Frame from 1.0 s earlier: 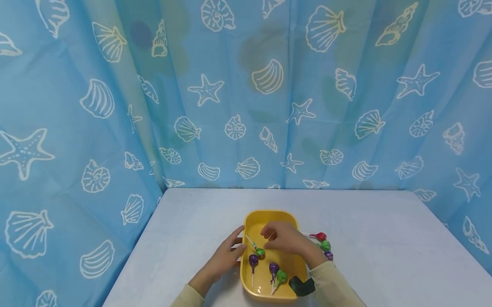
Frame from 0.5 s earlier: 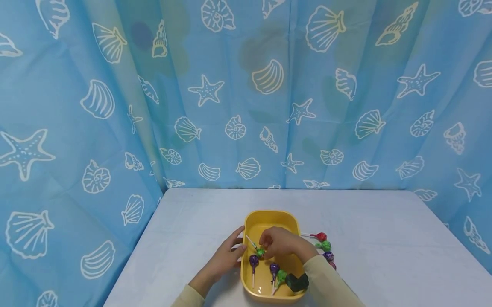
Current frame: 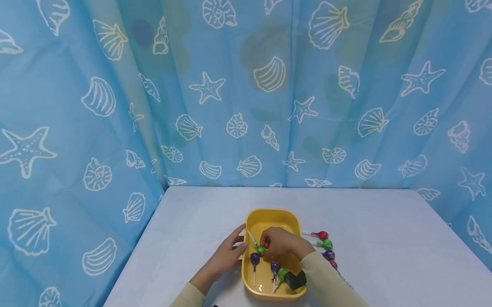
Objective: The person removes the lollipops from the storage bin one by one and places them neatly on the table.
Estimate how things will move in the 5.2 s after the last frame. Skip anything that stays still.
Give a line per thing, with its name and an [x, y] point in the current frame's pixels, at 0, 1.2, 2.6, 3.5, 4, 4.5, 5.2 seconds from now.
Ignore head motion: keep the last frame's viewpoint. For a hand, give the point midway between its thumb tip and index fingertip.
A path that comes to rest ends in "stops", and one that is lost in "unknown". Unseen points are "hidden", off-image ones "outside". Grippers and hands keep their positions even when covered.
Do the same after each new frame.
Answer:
green lollipop: [261, 249] [263, 242] [267, 229] [286, 227] [301, 226] [318, 230] [345, 236]
right hand: [265, 249] [266, 242] [272, 230] [290, 227] [304, 225] [320, 230] [344, 235]

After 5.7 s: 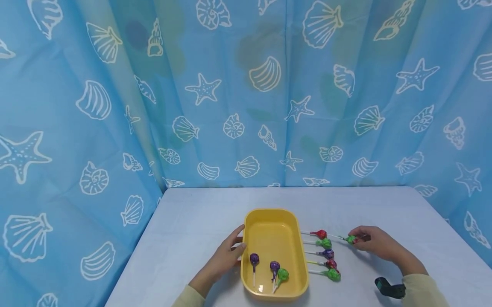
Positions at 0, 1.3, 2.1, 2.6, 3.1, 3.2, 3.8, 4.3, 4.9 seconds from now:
right hand: [350, 237] [340, 228] [306, 219] [286, 218] [271, 222] [270, 223] [262, 231] [257, 245] [257, 254]

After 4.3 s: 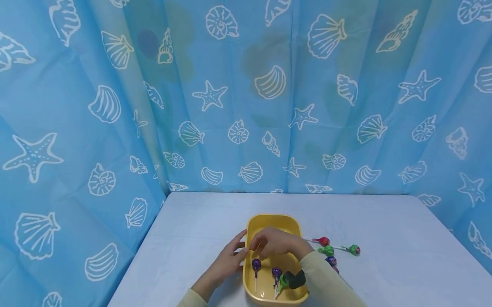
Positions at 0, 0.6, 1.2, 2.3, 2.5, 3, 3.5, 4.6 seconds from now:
purple lollipop: [256, 266] [257, 265] [258, 264] [275, 243] [278, 242] [289, 239] [298, 241] [326, 247]
right hand: [259, 251] [259, 259] [263, 258] [279, 239] [282, 238] [291, 236] [299, 238] [326, 243]

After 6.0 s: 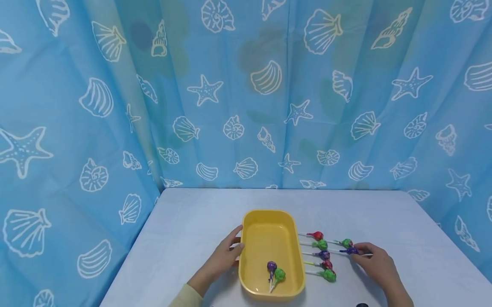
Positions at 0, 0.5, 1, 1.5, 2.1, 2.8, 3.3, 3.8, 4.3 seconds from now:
right hand: [352, 248] [352, 249] [352, 249] [353, 246] [335, 233] [304, 226] [291, 223] [281, 221] [272, 228]

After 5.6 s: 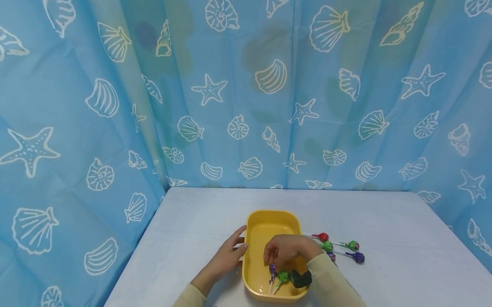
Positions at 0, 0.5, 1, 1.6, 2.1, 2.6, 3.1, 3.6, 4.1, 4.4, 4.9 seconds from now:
purple lollipop: [273, 269] [269, 266] [270, 254] [281, 245] [299, 246] [325, 251] [340, 255] [348, 260] [359, 263] stops
right hand: [274, 262] [272, 261] [274, 250] [284, 241] [300, 241] [324, 247] [338, 251] [345, 255] [356, 258] [359, 261] [358, 262]

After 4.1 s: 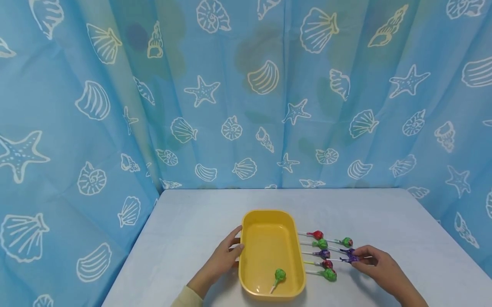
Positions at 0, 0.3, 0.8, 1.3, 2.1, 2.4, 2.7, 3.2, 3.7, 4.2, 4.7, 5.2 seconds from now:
right hand: [350, 254] [353, 257] [352, 258] [355, 256] [329, 236] [313, 232] [303, 226] [289, 225] [282, 228] [276, 231] [272, 234] [277, 256]

